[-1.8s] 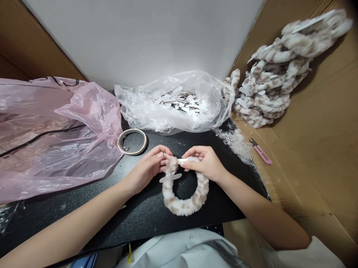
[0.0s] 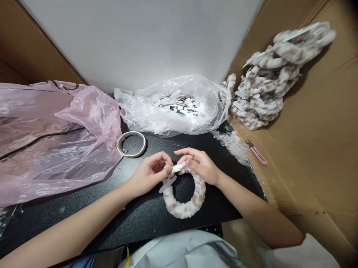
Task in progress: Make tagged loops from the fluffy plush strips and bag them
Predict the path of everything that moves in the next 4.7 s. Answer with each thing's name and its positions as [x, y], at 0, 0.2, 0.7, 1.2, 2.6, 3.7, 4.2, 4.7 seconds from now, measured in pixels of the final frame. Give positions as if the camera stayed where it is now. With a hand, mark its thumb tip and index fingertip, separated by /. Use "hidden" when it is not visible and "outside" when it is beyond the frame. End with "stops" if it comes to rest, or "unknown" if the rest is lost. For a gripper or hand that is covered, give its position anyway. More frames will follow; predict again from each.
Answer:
fluffy white and tan plush loop with tag: [184, 191] [184, 191] [182, 191] [184, 189] [185, 193] [170, 163] [181, 154] [176, 153]
left hand: [175, 168]/[171, 168] [175, 169]/[172, 171] [175, 167]/[172, 165] [177, 171]/[172, 164] [179, 173]/[170, 168] [164, 154]/[158, 153] [172, 162]/[172, 147] [169, 157]/[168, 147]
right hand: [181, 164]/[173, 157] [176, 167]/[177, 167] [176, 182]/[175, 165] [181, 163]/[177, 166] [176, 163]/[175, 164] [174, 180]/[174, 171] [185, 155]/[187, 149] [176, 165]/[178, 159]

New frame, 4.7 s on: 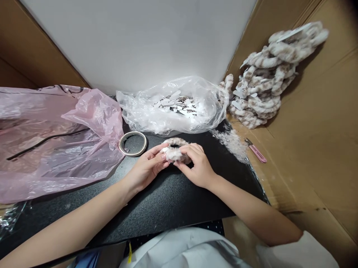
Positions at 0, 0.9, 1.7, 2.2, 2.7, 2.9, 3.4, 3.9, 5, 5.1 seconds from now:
fluffy white and tan plush loop with tag: [176, 151] [178, 157] [178, 156] [176, 157] [170, 155] [171, 160] [169, 157] stops
pink thread snips: [256, 150] [256, 150] [256, 150] [256, 150] [259, 145] [256, 147] [199, 168] [193, 172] stops
left hand: [169, 155]/[168, 146] [176, 171]/[176, 168] [172, 167]/[174, 170] [174, 165]/[173, 163] [179, 171]/[183, 162] [178, 166]/[182, 161] [182, 172]/[184, 161] [180, 174]/[187, 163] stops
right hand: [175, 163]/[178, 157] [180, 163]/[180, 168] [181, 165]/[178, 168] [178, 166]/[178, 169] [246, 143]/[249, 143] [255, 147]/[255, 149] [210, 163]/[205, 174] [195, 169]/[192, 182] stops

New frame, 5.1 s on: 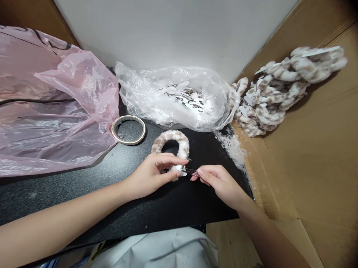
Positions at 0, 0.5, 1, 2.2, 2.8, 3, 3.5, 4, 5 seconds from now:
fluffy white and tan plush loop with tag: [171, 152] [170, 152] [163, 153] [159, 153] [152, 140] [151, 139] [142, 126] [162, 142] [164, 152]
pink thread snips: [196, 173] [194, 173] [193, 174] [191, 173] [193, 180] [234, 164] [221, 152] hidden hidden
left hand: [182, 173]/[190, 164] [180, 173]/[188, 162] [177, 170]/[187, 162] [174, 169]/[187, 162] [172, 151]/[169, 139] [171, 149]/[167, 137] [151, 129]/[146, 115] [179, 156]/[177, 140] [180, 169]/[184, 149]
right hand: [196, 170]/[191, 183] [192, 171]/[191, 183] [192, 172]/[191, 183] [194, 169]/[192, 183] [189, 176]/[177, 170] [222, 158]/[215, 150] [210, 146]/[205, 142] unknown

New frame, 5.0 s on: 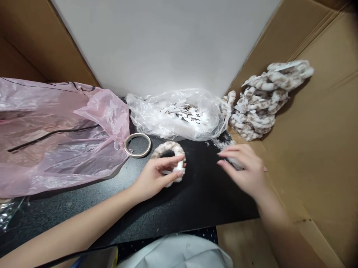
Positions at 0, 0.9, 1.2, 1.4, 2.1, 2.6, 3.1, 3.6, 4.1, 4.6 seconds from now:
fluffy white and tan plush loop with tag: [169, 161] [167, 160] [169, 160] [167, 159] [167, 160] [172, 156] [178, 175] [178, 174] [180, 177] [178, 182]
left hand: [183, 174]/[186, 158] [181, 172]/[184, 156] [170, 161]/[177, 147] [163, 151]/[170, 142] [164, 157]/[168, 135] [174, 161]/[174, 146] [171, 164]/[176, 158] [172, 168]/[176, 169] [175, 172]/[178, 175] [175, 174]/[178, 177]
right hand: [223, 160]/[221, 157] [231, 147]/[228, 149] [236, 144]/[233, 144] [240, 143]/[236, 143] [237, 143]/[236, 143] [197, 168]/[198, 148] [183, 166]/[178, 155] [186, 156]/[184, 160] [184, 155]/[183, 158] [184, 171]/[181, 168]

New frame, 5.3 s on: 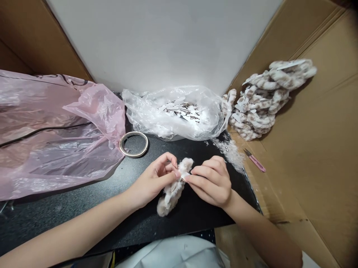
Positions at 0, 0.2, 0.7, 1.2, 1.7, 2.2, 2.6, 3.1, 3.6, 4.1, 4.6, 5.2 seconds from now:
fluffy white and tan plush loop with tag: [175, 187] [173, 189] [172, 185] [172, 174] [172, 178] [172, 178] [172, 179] [171, 179] [172, 179] [172, 180] [173, 179] [172, 170]
left hand: [183, 173]/[175, 168] [182, 171]/[173, 171] [176, 170]/[167, 174] [175, 164]/[166, 165] [174, 162]/[172, 164] [174, 162]/[170, 164] [175, 163]/[173, 163] [176, 163]/[171, 159] [175, 164]/[172, 159] [177, 163]/[174, 160] [175, 160]/[177, 157] [169, 154]/[167, 152]
right hand: [190, 178]/[183, 182] [186, 178]/[179, 181] [181, 169]/[179, 174] [200, 155]/[199, 158] [242, 154]/[245, 154] [240, 154]/[241, 151] [240, 151]/[244, 146] [240, 149]/[243, 152] [241, 149]/[239, 148] [237, 149]/[243, 148] [241, 147]/[242, 143] [240, 148]/[240, 146]

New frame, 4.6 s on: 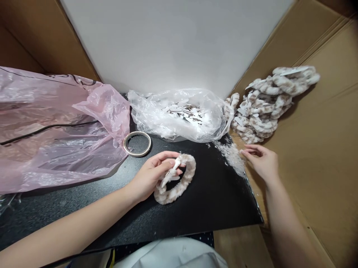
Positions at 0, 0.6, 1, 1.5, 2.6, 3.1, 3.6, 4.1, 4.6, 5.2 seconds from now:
fluffy white and tan plush loop with tag: [175, 179] [174, 170] [183, 172] [186, 187] [191, 191] [186, 184] [186, 178] stops
pink thread snips: [253, 155] [253, 155] [253, 155] [253, 155] [253, 155] [258, 165] [238, 165] [196, 165] [195, 163] [195, 166]
left hand: [178, 161]/[179, 158] [172, 154]/[170, 152] [180, 169]/[180, 159] [177, 173]/[177, 176] [183, 173]/[176, 170] [183, 170]/[185, 162] [180, 169]/[181, 171] [180, 168]/[183, 159] [180, 170]/[183, 159] [180, 173]/[187, 165]
right hand: [242, 150]/[244, 146] [242, 151]/[241, 149] [220, 157]/[218, 154] [188, 163]/[191, 175] [192, 152]/[191, 162] [257, 168]/[260, 168] unknown

